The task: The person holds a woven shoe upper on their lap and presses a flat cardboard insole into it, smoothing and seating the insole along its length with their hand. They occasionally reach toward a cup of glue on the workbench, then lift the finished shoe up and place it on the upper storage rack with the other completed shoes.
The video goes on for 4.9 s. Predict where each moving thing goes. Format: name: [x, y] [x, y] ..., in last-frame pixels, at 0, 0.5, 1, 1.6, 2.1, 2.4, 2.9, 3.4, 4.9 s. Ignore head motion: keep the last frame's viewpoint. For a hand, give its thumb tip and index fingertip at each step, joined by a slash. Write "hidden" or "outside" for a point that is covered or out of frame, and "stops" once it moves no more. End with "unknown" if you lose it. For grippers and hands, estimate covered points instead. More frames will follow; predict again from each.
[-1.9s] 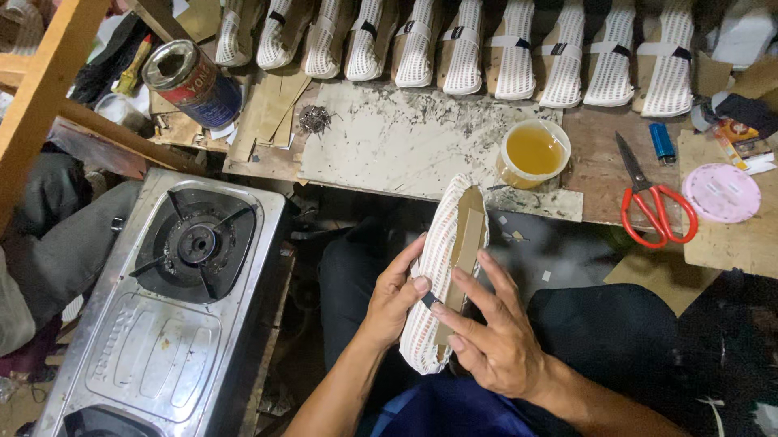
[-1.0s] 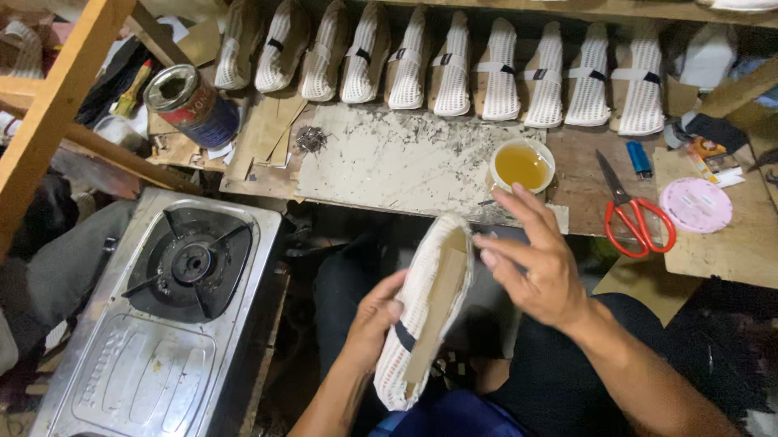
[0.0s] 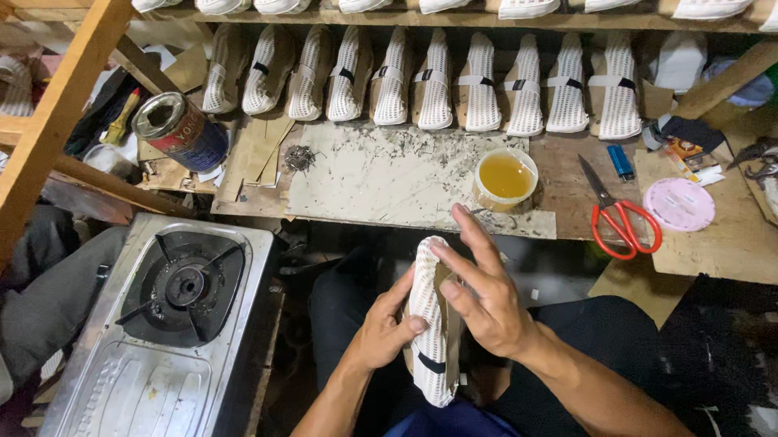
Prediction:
white woven shoe with cardboard insole: [434, 320] [428, 313] [417, 330] [427, 298] [437, 296] [439, 304] [442, 308] [441, 307] [412, 319]
left hand: [423, 322]/[421, 263] [413, 310]/[405, 257] [376, 305]/[413, 287] [400, 282]/[422, 259] [409, 279]/[430, 260] [415, 281]/[437, 266] [417, 281]/[442, 275] [415, 280]/[441, 275] [382, 308]/[396, 275]
right hand: [449, 285]/[435, 245] [474, 269]/[449, 255] [481, 210]/[501, 175] [452, 313]/[443, 303] [430, 364]/[413, 334] [431, 361]/[412, 340] [430, 363]/[413, 345] [432, 366]/[417, 349] [485, 217]/[505, 176]

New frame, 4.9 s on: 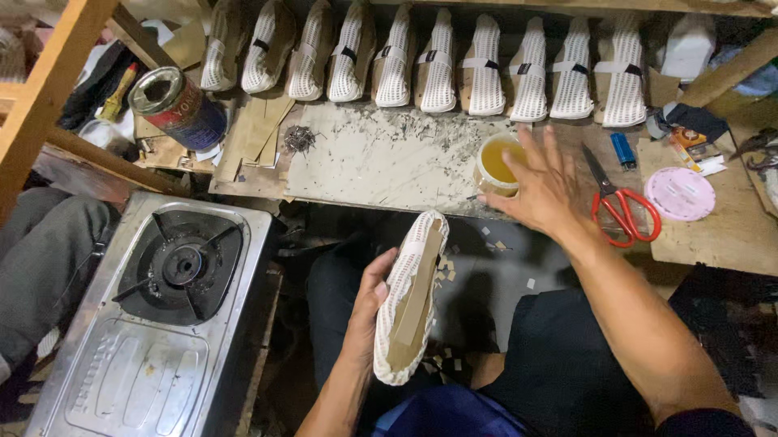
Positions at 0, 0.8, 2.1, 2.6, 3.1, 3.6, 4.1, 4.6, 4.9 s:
white woven shoe with cardboard insole: [411, 297] [432, 269] [432, 271] [428, 277] [396, 294] [406, 292] [419, 284] [420, 290] [409, 298]
left hand: [381, 286]/[395, 254] [407, 260]/[413, 231] [405, 287]/[420, 244] [400, 283]/[416, 244] [363, 280]/[386, 245] [375, 280]/[401, 243] [389, 275]/[413, 240] [398, 289]/[417, 253] [384, 290]/[406, 256]
right hand: [487, 198]/[507, 158] [431, 311]/[426, 256] [453, 292]/[436, 270] [443, 284]/[434, 259] [486, 183]/[510, 146] [497, 182]/[512, 163] [456, 261]/[451, 222] [453, 268]/[440, 246] [471, 238]/[465, 216]

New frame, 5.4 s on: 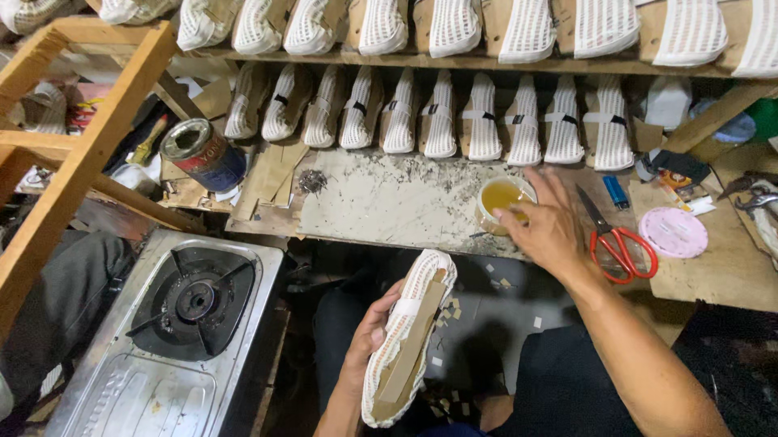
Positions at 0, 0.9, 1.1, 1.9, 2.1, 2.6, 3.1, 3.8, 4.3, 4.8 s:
white woven shoe with cardboard insole: [408, 337] [429, 329] [429, 330] [420, 343] [418, 344] [423, 339] [421, 338] [410, 342] [439, 331] [440, 322]
left hand: [377, 331]/[402, 294] [402, 332]/[420, 295] [403, 334]/[421, 297] [385, 329]/[418, 298] [382, 327]/[416, 297] [395, 331]/[411, 296] [404, 334]/[412, 298] [384, 329]/[404, 294] [414, 325]/[428, 291] [416, 312]/[429, 285]
right hand: [496, 219]/[511, 211] [471, 289]/[463, 261] [472, 287]/[467, 262] [477, 302]/[462, 269] [472, 307]/[456, 276] [457, 292]/[456, 252] [446, 320]/[434, 297] [505, 212]/[511, 211] [461, 315]/[446, 287] [449, 360]/[432, 334]

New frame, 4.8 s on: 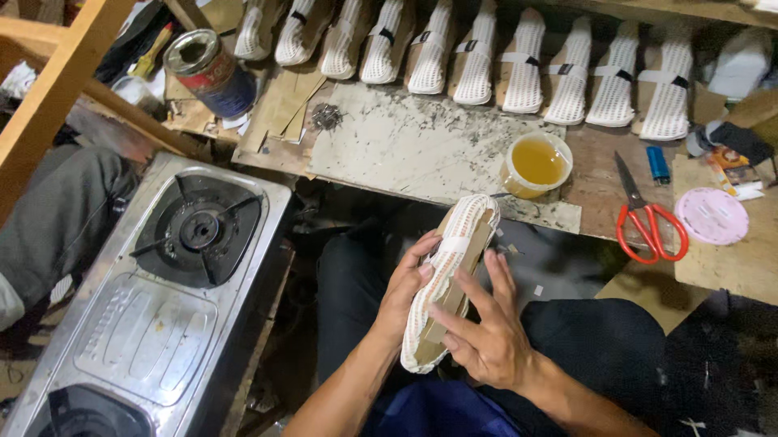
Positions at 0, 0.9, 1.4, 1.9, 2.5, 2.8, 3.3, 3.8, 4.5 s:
white woven shoe with cardboard insole: [449, 283] [424, 276] [421, 293] [429, 255] [437, 253] [415, 280] [412, 274] [444, 248] [448, 260]
left hand: [425, 270]/[441, 243] [341, 253]/[418, 235] [383, 295]/[423, 265] [408, 263]/[417, 226] [411, 265]/[418, 229] [387, 285]/[404, 253] [388, 284]/[396, 246] [420, 267]/[422, 223] [426, 263]/[435, 234]
right hand: [454, 323]/[440, 295] [496, 319]/[504, 239] [513, 189]/[538, 157] [486, 264]/[478, 254] [450, 326]/[432, 302] [504, 211]/[514, 186] [526, 192]/[536, 195] [439, 331]/[430, 292] [446, 343]/[430, 316]

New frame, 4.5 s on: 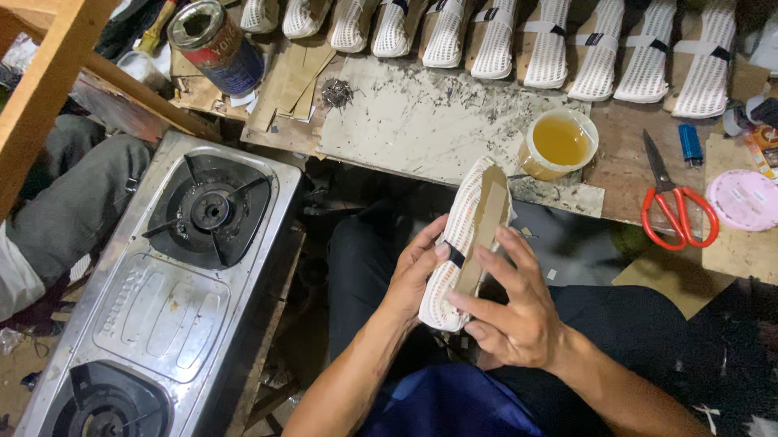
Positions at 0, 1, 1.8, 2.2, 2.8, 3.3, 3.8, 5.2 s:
white woven shoe with cardboard insole: [467, 246] [457, 237] [462, 252] [461, 274] [429, 282] [448, 285] [432, 277] [430, 294]
left hand: [443, 249]/[452, 218] [433, 241]/[442, 212] [441, 282]/[443, 221] [429, 291]/[448, 239] [396, 293]/[419, 244] [416, 294]/[437, 245] [405, 283]/[421, 242] [395, 305]/[428, 254]
right hand: [465, 333]/[448, 305] [456, 340]/[444, 311] [476, 306]/[461, 279] [496, 267]/[485, 245] [541, 168]/[562, 148] [494, 258]/[475, 217] [528, 170]/[550, 139] [549, 159]/[563, 154]

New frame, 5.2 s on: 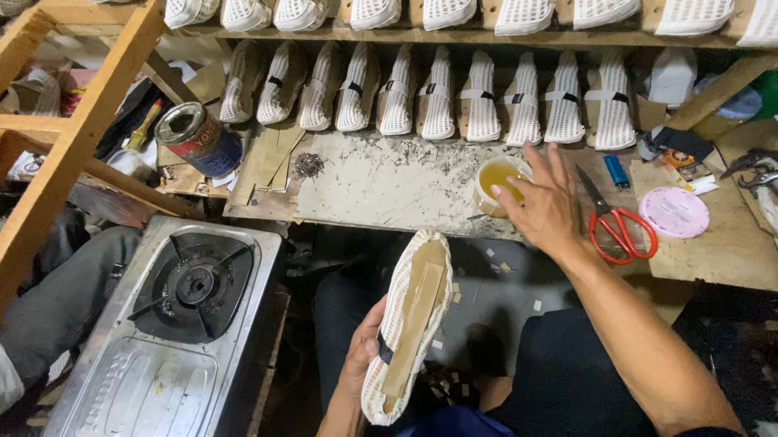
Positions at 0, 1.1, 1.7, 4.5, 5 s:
white woven shoe with cardboard insole: [407, 327] [421, 289] [424, 287] outside outside
left hand: [374, 339]/[403, 291] [397, 302]/[408, 268] [405, 297]/[415, 272] outside outside
right hand: [495, 196]/[507, 190] [440, 354]/[422, 326] [443, 352]/[425, 323] unknown

